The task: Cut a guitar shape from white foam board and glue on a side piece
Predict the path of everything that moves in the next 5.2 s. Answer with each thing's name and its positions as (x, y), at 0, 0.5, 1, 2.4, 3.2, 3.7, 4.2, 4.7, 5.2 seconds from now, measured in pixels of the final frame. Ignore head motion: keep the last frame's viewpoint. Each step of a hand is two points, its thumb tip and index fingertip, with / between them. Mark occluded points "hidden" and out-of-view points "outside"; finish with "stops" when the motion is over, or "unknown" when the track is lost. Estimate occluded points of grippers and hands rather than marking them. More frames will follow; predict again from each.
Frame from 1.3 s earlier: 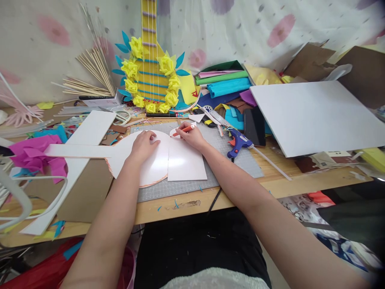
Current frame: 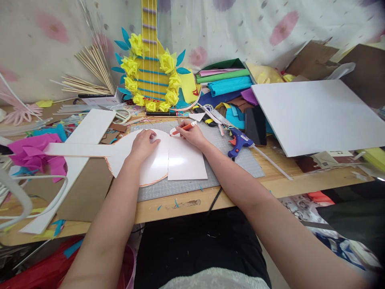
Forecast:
white guitar-shaped foam board: (146, 159) (146, 158) (146, 158) hidden (152, 156) stops
orange craft knife: (185, 128) (185, 128) (188, 126) (200, 130) (198, 141) (199, 139) (195, 131) (183, 120) (184, 121)
right hand: (177, 128)/(180, 130) (177, 128)/(181, 130) (178, 124)/(183, 128) (201, 124)/(200, 128) (194, 139)/(198, 141) (195, 137)/(199, 139) (192, 126)/(196, 129) (178, 116)/(182, 120) (182, 117)/(185, 119)

